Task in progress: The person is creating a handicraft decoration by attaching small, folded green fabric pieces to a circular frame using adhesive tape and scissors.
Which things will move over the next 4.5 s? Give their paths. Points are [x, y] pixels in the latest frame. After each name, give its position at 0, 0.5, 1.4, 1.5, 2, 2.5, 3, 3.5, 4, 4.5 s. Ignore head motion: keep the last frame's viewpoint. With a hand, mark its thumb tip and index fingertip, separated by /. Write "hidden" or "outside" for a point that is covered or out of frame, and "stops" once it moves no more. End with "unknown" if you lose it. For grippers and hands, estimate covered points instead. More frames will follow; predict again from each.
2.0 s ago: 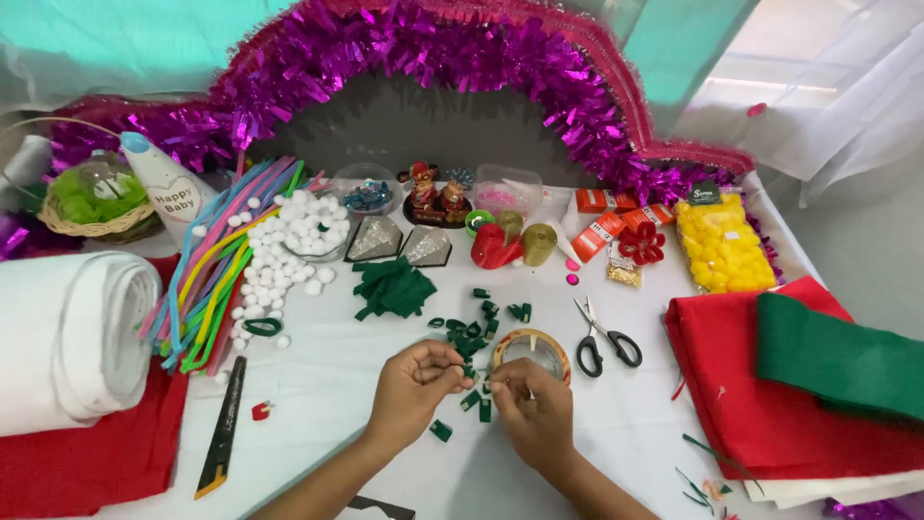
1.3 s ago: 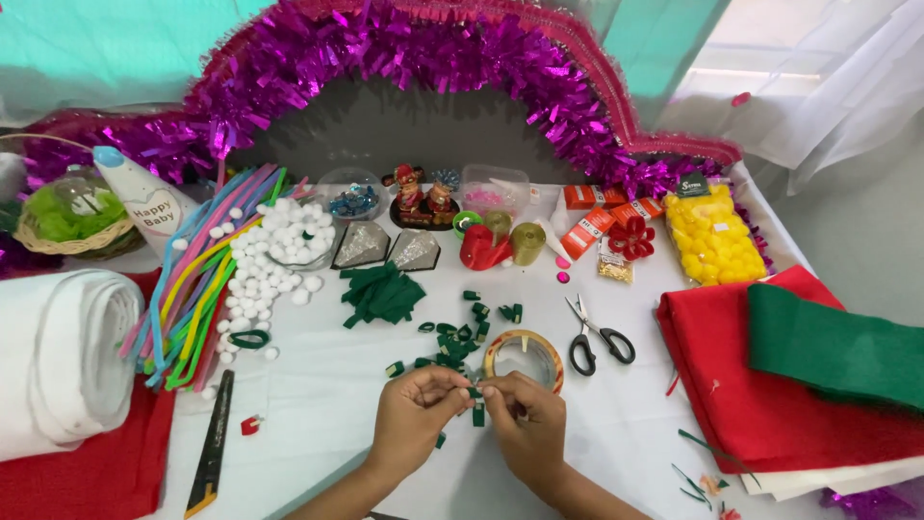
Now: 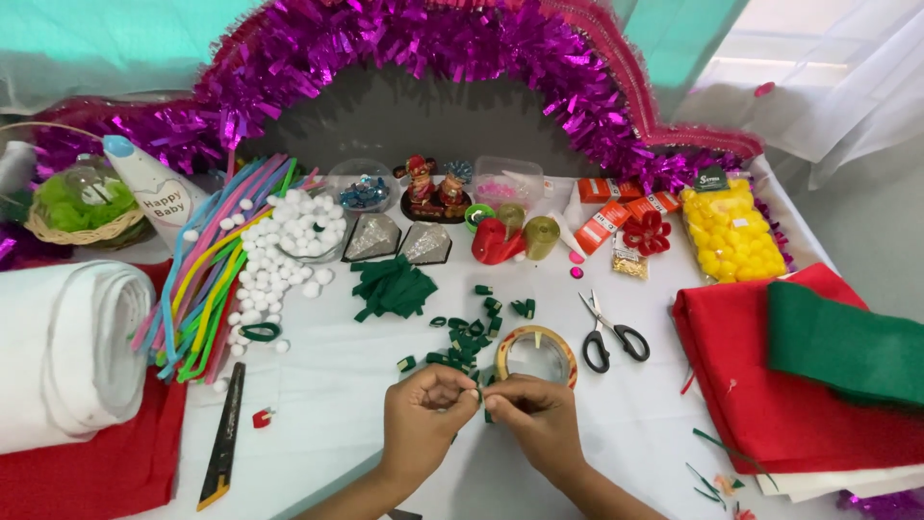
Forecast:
left hand: [474, 391]/[473, 390] [483, 392]/[481, 388] [488, 396]/[482, 388] [487, 397]/[482, 390] [484, 391]/[479, 385] [478, 382]/[469, 380] [477, 383]/[475, 365] [390, 337]/[420, 318] [390, 310]/[384, 276] [382, 302]/[382, 303]
right hand: [486, 397]/[480, 394] [488, 394]/[485, 393] [486, 399]/[486, 392] [487, 399]/[487, 390] [492, 389]/[485, 383] [493, 392]/[489, 381] [497, 381]/[493, 384] [511, 365]/[520, 324] [518, 391]/[531, 314] [559, 348]/[551, 339]

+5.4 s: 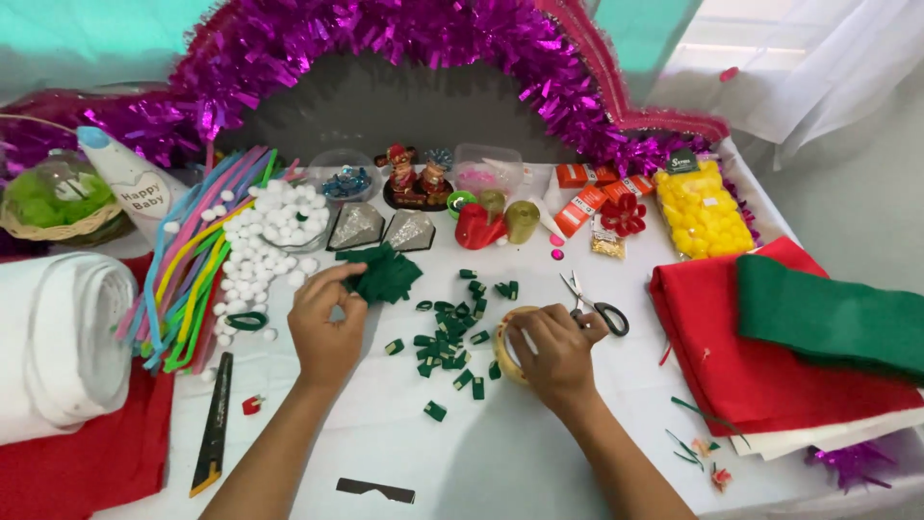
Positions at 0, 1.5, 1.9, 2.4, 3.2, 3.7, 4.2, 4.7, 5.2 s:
small green felt strip: [354, 289] [450, 341] [444, 339] [445, 342] [462, 352] [463, 358] stops
left hand: [348, 289]/[351, 318] [453, 349]/[446, 337] [448, 349]/[436, 337] [450, 346]/[455, 335] [457, 354]/[465, 348] [458, 358]/[463, 348] [456, 361]/[461, 350] [455, 359]/[458, 349] [450, 358]/[453, 349]
right hand: [512, 322]/[512, 327] [482, 339]/[484, 344] [459, 369]/[461, 371] [456, 367]/[460, 371] [483, 346]/[471, 348] [480, 352]/[469, 356] [471, 354]/[464, 365] stops

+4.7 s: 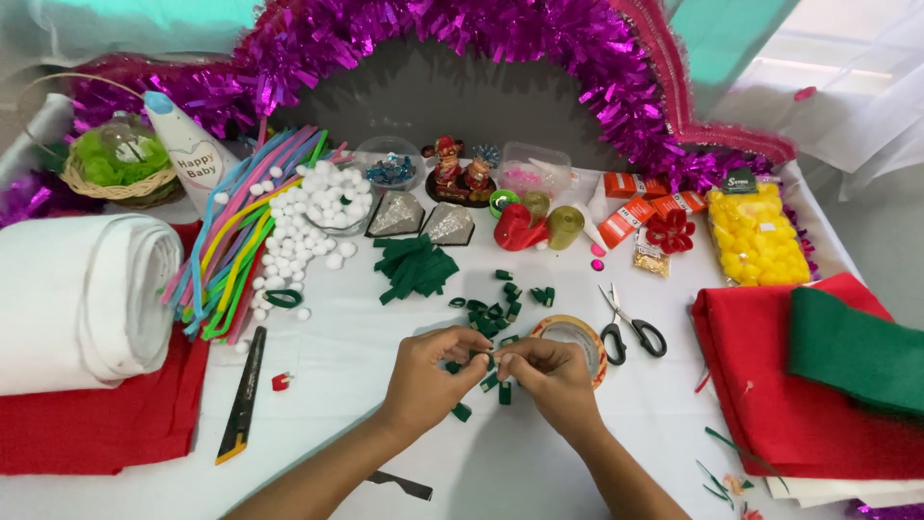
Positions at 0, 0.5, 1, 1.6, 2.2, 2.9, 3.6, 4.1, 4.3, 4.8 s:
right hand: [502, 354]/[492, 363] [502, 358]/[490, 360] [496, 363]/[487, 357] [493, 371]/[490, 361] [497, 361]/[497, 354] stops

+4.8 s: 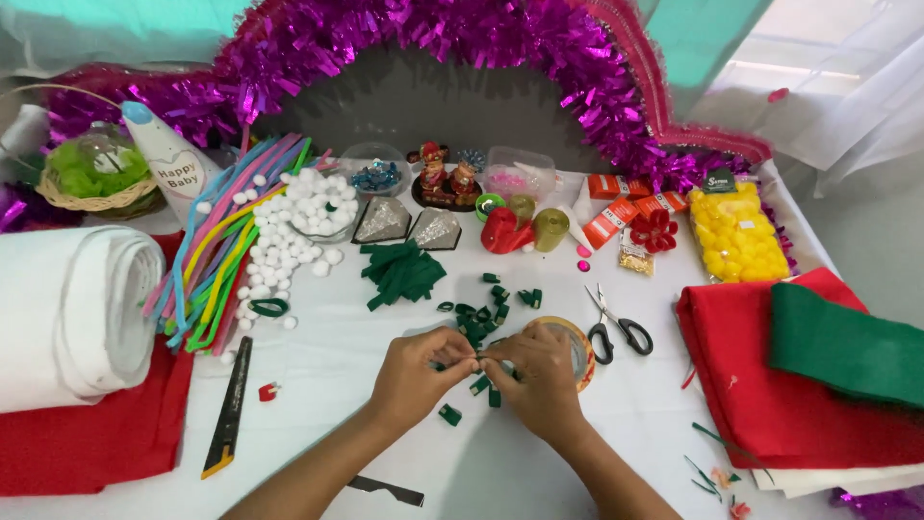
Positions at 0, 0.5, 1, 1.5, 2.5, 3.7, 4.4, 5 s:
roll of yellow adhesive tape: [556, 352] [547, 352] [548, 345] [567, 317] [532, 324] [524, 335] [569, 354] [566, 354]
pile of folded green felt loops: [481, 321] [481, 321] [481, 321] [481, 321] [471, 361] [476, 363] [497, 368] [487, 361]
left hand: [480, 366]/[472, 358] [447, 334]/[461, 322] [472, 434]/[476, 421] [422, 329]/[409, 317] [466, 353]/[461, 348] [455, 415]/[461, 318] [488, 392]/[484, 347] [487, 375]/[495, 335]
right hand: [481, 361]/[481, 361] [515, 346]/[550, 314] [509, 374]/[557, 311] [529, 336]/[579, 284] [500, 343]/[548, 284] [541, 335]/[502, 285] [623, 356]/[523, 313] [614, 331]/[530, 299]

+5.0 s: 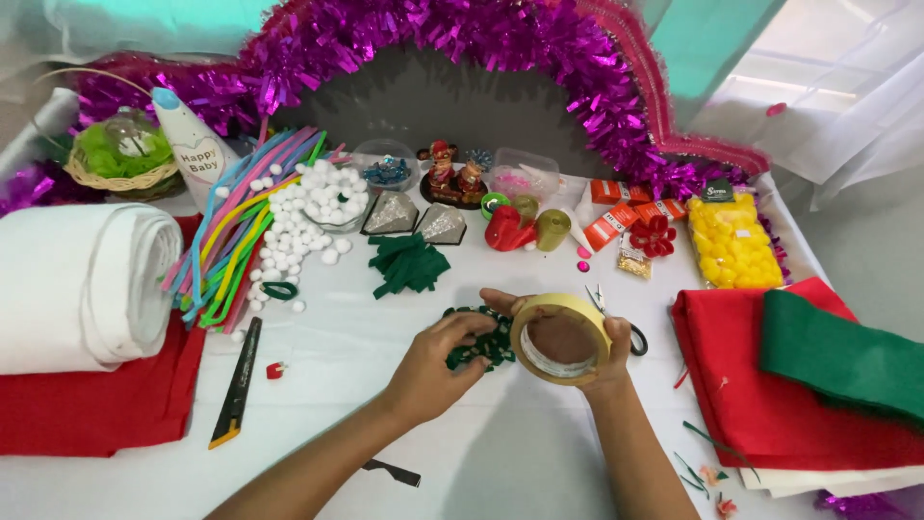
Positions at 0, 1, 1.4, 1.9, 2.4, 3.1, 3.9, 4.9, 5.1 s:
roll of yellow adhesive tape: [560, 338] [576, 321] [560, 331] [554, 324] [540, 334] [558, 329] [493, 320] [482, 323] [482, 327]
left hand: [484, 359]/[494, 322] [466, 341]/[476, 314] [471, 353]/[487, 343] [465, 355]/[485, 303] [466, 360]/[479, 306] [479, 355]/[480, 297] [490, 370]/[491, 358] stops
right hand: [607, 319]/[528, 287] [643, 315]/[544, 281] [622, 318]/[530, 290] [603, 307]/[532, 276] [586, 333]/[496, 293] [612, 341]/[527, 279] [593, 349]/[587, 353] [536, 332]/[529, 335] [540, 338]/[533, 345]

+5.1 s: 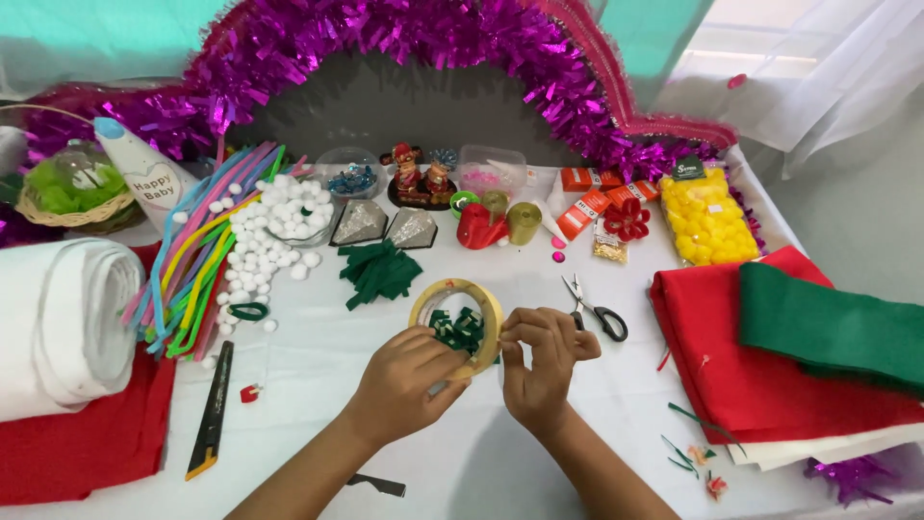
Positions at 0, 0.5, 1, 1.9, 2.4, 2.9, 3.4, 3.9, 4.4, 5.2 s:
roll of yellow adhesive tape: [456, 328] [433, 317] [412, 297] [412, 295] [420, 308] [387, 290] [391, 287] [396, 288] [419, 302] [434, 309]
black-handled scissors: [589, 309] [589, 309] [589, 309] [589, 309] [589, 309] [589, 309] [560, 314] [512, 288] [457, 328] [460, 326]
left hand: [469, 371]/[464, 363] [458, 360]/[449, 344] [434, 337]/[436, 345] [428, 348]/[458, 324] [437, 348]/[461, 344] [405, 313]/[427, 322] [413, 315]/[425, 332] [415, 320]/[424, 342] [430, 344]/[438, 368] [445, 354]/[447, 383]
right hand: [514, 333]/[507, 341] [502, 350]/[493, 360] [486, 358]/[478, 365] [458, 377]/[446, 355] [448, 395]/[436, 363] [570, 320]/[593, 309] [559, 339]/[587, 333] [525, 315]/[548, 287] [472, 342]/[505, 313] [478, 334]/[506, 317]

